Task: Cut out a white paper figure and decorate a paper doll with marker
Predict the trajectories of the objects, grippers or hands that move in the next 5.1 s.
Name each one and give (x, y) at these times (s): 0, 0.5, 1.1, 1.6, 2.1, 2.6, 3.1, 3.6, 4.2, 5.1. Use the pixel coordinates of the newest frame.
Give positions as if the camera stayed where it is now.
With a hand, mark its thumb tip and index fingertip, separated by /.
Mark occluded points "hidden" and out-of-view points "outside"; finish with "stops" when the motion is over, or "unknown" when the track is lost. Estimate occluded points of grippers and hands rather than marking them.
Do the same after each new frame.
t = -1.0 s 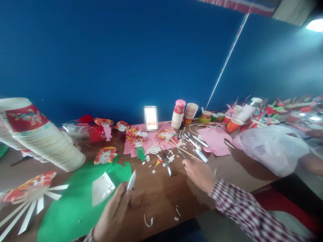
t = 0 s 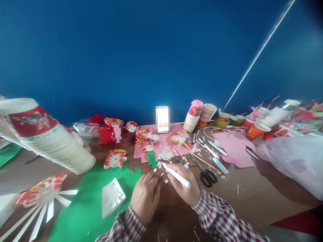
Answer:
white marker pen: (177, 175) (166, 162) (162, 167) (161, 167) (161, 167) (161, 167) (162, 167) (164, 165) stops
left hand: (161, 183)/(164, 182) (154, 176)/(155, 168) (154, 176)/(155, 168) (155, 176)/(155, 168) (154, 180)/(156, 169) stops
right hand: (171, 175)/(167, 167) (160, 162)/(159, 162) (157, 166)/(155, 165) (157, 165)/(154, 164) (157, 166)/(154, 164) (158, 166)/(154, 164) (158, 165)/(155, 164) (160, 164)/(158, 162) (156, 162)/(156, 163) (156, 162)/(156, 164)

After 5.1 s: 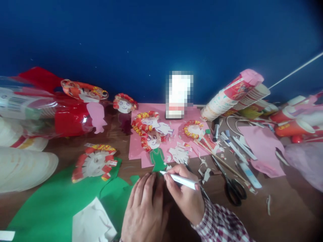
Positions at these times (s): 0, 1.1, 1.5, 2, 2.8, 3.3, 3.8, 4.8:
white marker pen: (180, 180) (183, 180) (187, 178) (185, 178) (183, 179) (180, 180) (183, 178) (188, 176)
right hand: (169, 175)/(168, 177) (172, 173)/(171, 175) (175, 172)/(175, 174) (173, 173)/(174, 175) (172, 174)/(172, 176) (168, 176)/(168, 176) (171, 174)/(171, 176) (175, 172)/(176, 174)

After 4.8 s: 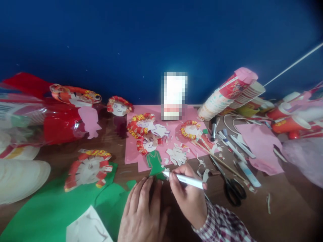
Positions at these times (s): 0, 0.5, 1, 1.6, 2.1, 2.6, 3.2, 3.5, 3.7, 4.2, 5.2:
white marker pen: (185, 179) (186, 183) (183, 187) (184, 187) (182, 186) (178, 181) (177, 180) (176, 179) (176, 177) (172, 180) (174, 180)
right hand: (172, 176)/(173, 177) (171, 178)/(172, 178) (170, 184)/(169, 181) (171, 184)/(169, 181) (169, 184)/(168, 181) (167, 182)/(166, 179) (167, 181)/(165, 177) (166, 179)/(166, 176) (165, 179)/(165, 177) (163, 181)/(161, 179) (163, 181)/(162, 179)

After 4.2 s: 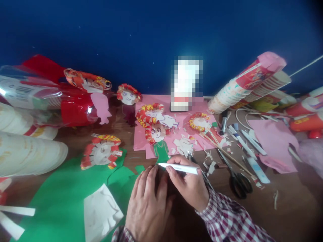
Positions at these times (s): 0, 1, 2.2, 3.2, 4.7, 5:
white marker pen: (179, 168) (181, 168) (183, 167) (186, 166) (190, 163) (190, 163)
right hand: (170, 168)/(168, 166) (171, 168)/(169, 166) (173, 166)/(172, 164) (175, 165)/(175, 163) (178, 162)/(175, 159) (178, 163)/(175, 161)

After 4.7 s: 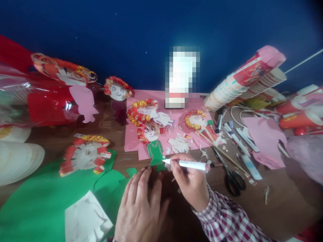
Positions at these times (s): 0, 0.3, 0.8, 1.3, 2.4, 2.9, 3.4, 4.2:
white marker pen: (186, 164) (186, 164) (188, 163) (191, 163) (204, 171) (186, 173) (195, 167) (185, 166)
right hand: (173, 164)/(171, 161) (173, 164)/(170, 162) (176, 162)/(173, 161) (177, 161)/(175, 160) (189, 163)/(186, 157) (174, 164)/(168, 154) (181, 162)/(177, 153) (173, 163)/(169, 161)

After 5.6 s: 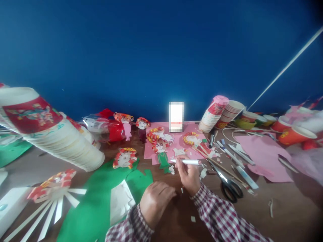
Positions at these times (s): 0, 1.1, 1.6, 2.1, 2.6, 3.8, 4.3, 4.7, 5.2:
white marker pen: (186, 162) (187, 163) (180, 166) stops
left hand: (175, 192)/(176, 192) (166, 182)/(168, 179) (165, 182)/(166, 173) stops
right hand: (177, 160)/(176, 161) (178, 162)/(177, 162) (172, 167)/(172, 168) stops

